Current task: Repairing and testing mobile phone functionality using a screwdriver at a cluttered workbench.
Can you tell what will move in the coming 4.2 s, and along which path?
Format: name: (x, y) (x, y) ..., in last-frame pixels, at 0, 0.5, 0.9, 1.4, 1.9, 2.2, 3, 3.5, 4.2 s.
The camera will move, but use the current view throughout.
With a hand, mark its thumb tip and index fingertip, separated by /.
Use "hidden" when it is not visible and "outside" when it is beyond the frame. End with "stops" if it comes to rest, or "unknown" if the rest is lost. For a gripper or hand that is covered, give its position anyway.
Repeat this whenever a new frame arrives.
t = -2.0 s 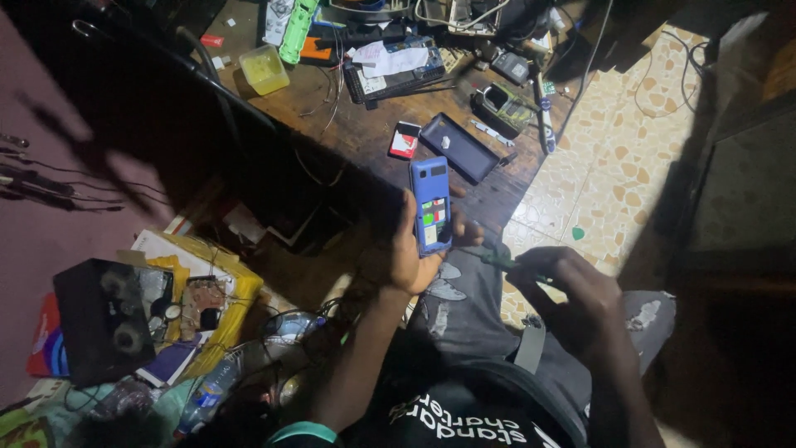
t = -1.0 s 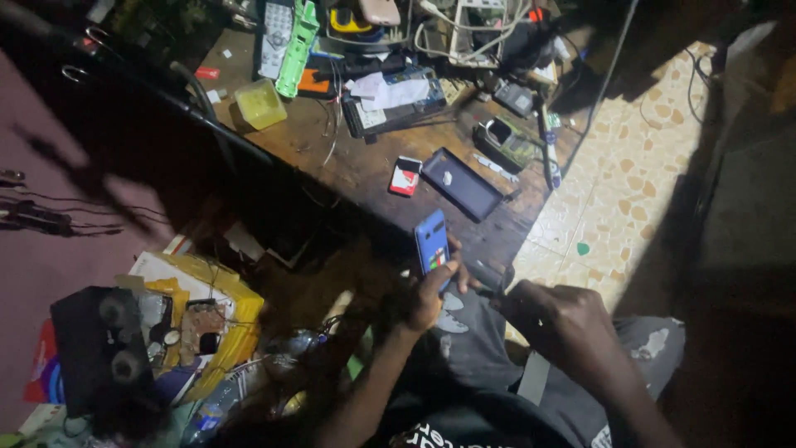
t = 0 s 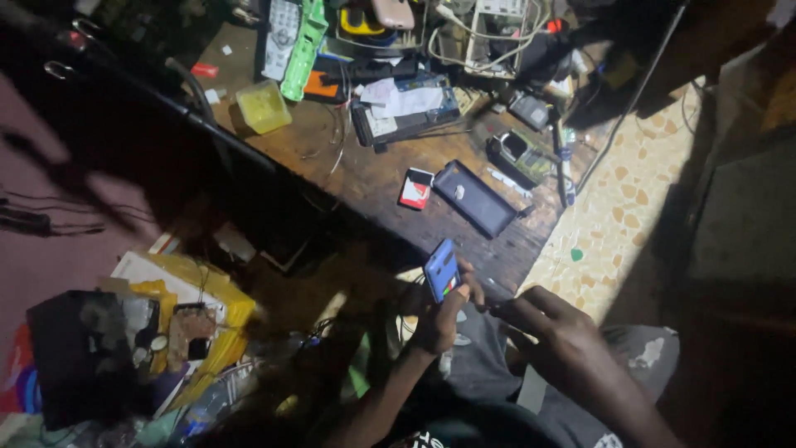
blue mobile phone: (442, 271) (441, 268) (441, 267) (389, 250) (384, 246) (376, 249) (379, 248) (381, 256) (378, 254)
green-handled screwdriver: (498, 312) (500, 308) (501, 312) (511, 262) (519, 217) (594, 252) (502, 191) (487, 182) (466, 167)
dark blue phone back cover: (474, 199) (474, 199) (474, 199) (474, 199) (489, 195) (544, 217) (470, 173) (467, 168) (467, 168)
left hand: (464, 282)/(468, 268) (465, 282)/(467, 268) (466, 282)/(468, 264) (417, 257)/(415, 244) (407, 254)/(407, 245) (400, 257)/(401, 247) (402, 252)/(404, 245) (362, 258)/(407, 246) (356, 250)/(406, 240)
right hand: (506, 327)/(492, 308) (511, 334)/(507, 322) (512, 333)/(500, 323) (497, 230)/(505, 201) (507, 241)/(512, 218) (562, 251)/(571, 254) (487, 206)/(491, 184) (473, 174)/(476, 164) (453, 174)/(468, 163)

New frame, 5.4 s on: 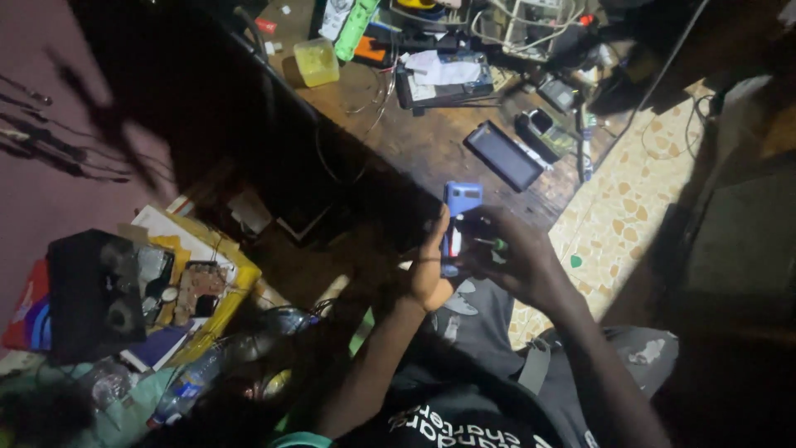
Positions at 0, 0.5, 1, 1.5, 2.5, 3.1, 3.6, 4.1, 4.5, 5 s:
blue mobile phone: (460, 224) (502, 247) (517, 238) (542, 256) (444, 239) (453, 244) (459, 244) (469, 239) (480, 246) (496, 255)
green-handled screwdriver: (498, 246) (544, 265) (583, 270) (637, 252) (550, 171) (530, 183) (522, 176) (507, 185) (533, 248) (545, 263)
red and white phone battery: (454, 241) (495, 264) (503, 263) (523, 276) (444, 259) (452, 268) (457, 267) (463, 265) (465, 274) hidden
left hand: (452, 201)/(476, 210) (490, 218)/(512, 235) (527, 228)/(532, 241) (551, 248)/(565, 262) (448, 228)/(470, 235) (464, 243)/(475, 247) (470, 243)/(480, 250) (479, 236)/(490, 252) (492, 251)/(490, 250) (498, 267)/(506, 260)
right hand: (462, 258)/(462, 209) (491, 287)/(505, 243) (530, 267)/(542, 256) (614, 286)/(597, 256) (522, 206)/(523, 170) (504, 188)/(518, 184) (512, 183)/(523, 180) (527, 195)/(524, 181) (520, 260)/(514, 246) (528, 275)/(522, 262)

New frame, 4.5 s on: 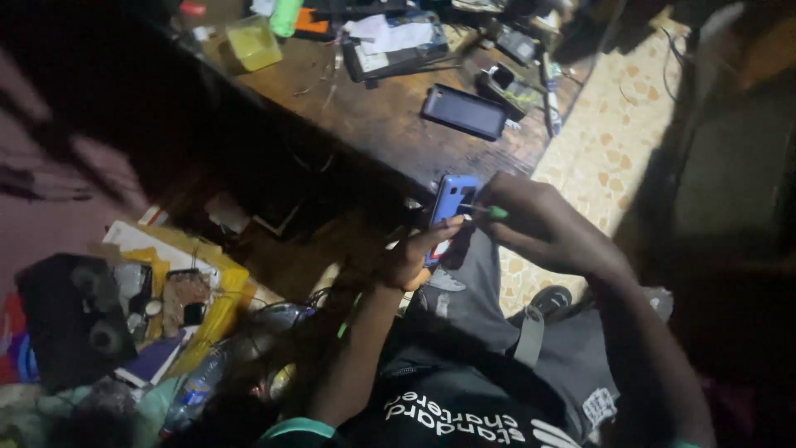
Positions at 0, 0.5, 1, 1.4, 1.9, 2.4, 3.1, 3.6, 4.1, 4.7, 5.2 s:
blue mobile phone: (449, 217) (463, 224) (487, 234) (497, 240) (495, 248) (459, 214) (415, 190) (508, 242) (538, 248) (564, 237) (626, 291)
green-handled screwdriver: (496, 213) (509, 226) (506, 252) (578, 221) (538, 244) (507, 196) (596, 127) (581, 190) (610, 244) (601, 277) (692, 301)
red and white phone battery: (440, 248) hidden hidden hidden hidden hidden (416, 210) hidden hidden hidden hidden
dark blue phone back cover: (464, 112) (464, 112) (464, 112) (464, 112) (464, 112) (464, 112) (507, 146) (528, 247) (540, 264) (559, 247) (612, 298)
left hand: (461, 220)/(461, 220) (470, 236)/(479, 228) (492, 261)/(488, 260) (508, 286)/(497, 291) (495, 280)/(478, 293) (465, 239)/(471, 252) (393, 167)/(455, 180) (521, 226)/(547, 216) (547, 222)/(584, 266) (566, 230)/(597, 233) (659, 298)/(630, 312)
right hand: (484, 227)/(478, 213) (492, 241)/(485, 228) (517, 246)/(505, 247) (524, 254)/(535, 207) (500, 260)/(499, 241) (475, 216)/(475, 199) (554, 140)/(557, 128) (558, 209)/(551, 201) (563, 262)/(579, 221) (573, 267)/(577, 274) (659, 282)/(651, 273)

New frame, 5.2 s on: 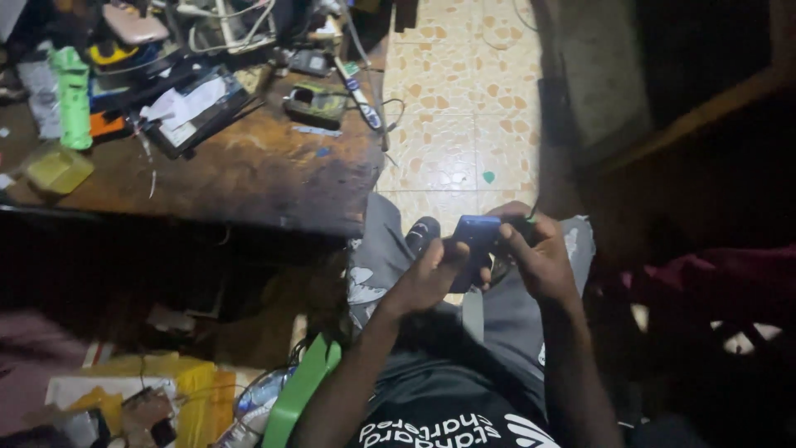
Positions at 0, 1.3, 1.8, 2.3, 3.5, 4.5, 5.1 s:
blue mobile phone: (474, 243) (598, 220) (649, 213) (719, 153) hidden hidden hidden
green-handled screwdriver: (529, 227) (610, 293) (645, 294) (657, 253) (639, 316) (519, 263) outside
dark blue phone back cover: (473, 253) (567, 230) (600, 222) hidden hidden hidden hidden
left hand: (491, 239)/(491, 258) (553, 195)/(564, 215) (610, 198)/(613, 218) (737, 104)/(751, 102) outside (532, 222)/(545, 242) outside/(704, 5)
right hand: (494, 222)/(491, 216) (579, 261)/(596, 244) (613, 264)/(630, 252) (643, 244)/(636, 243) (636, 310)/(621, 294) (513, 272)/(505, 257) outside/(776, 97)

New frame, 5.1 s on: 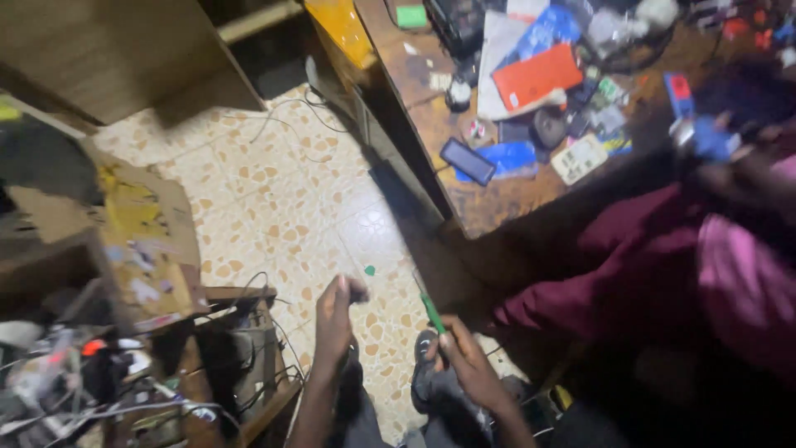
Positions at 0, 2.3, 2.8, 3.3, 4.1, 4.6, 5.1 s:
green-handled screwdriver: (433, 314) hidden hidden hidden outside outside outside

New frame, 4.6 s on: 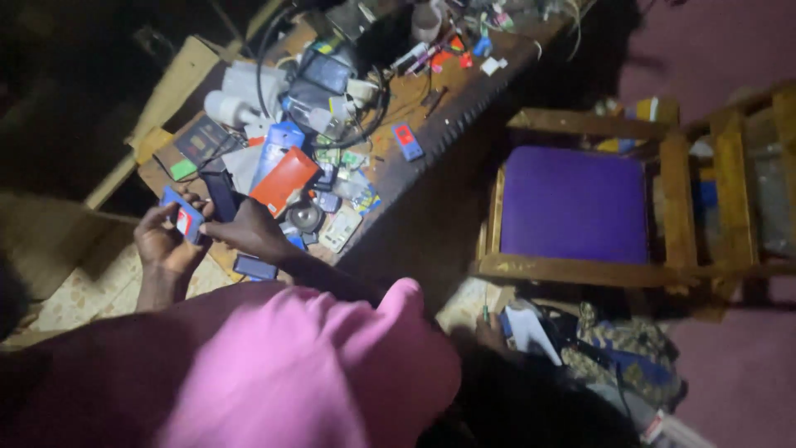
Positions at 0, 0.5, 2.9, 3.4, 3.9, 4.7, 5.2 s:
blue mobile phone: (183, 215) (183, 215) (183, 215) (183, 215) (183, 215) (438, 201) (431, 202)
green-handled screwdriver: (485, 316) (503, 313) hidden hidden (471, 127) (436, 82) (423, 75)
red and white phone battery: (184, 221) (184, 221) (184, 221) (184, 221) (184, 221) (431, 207) (432, 211)
left hand: (173, 207)/(180, 191) (169, 249)/(183, 236) unknown
right hand: (201, 227)/(212, 227) (211, 272)/(219, 253) unknown

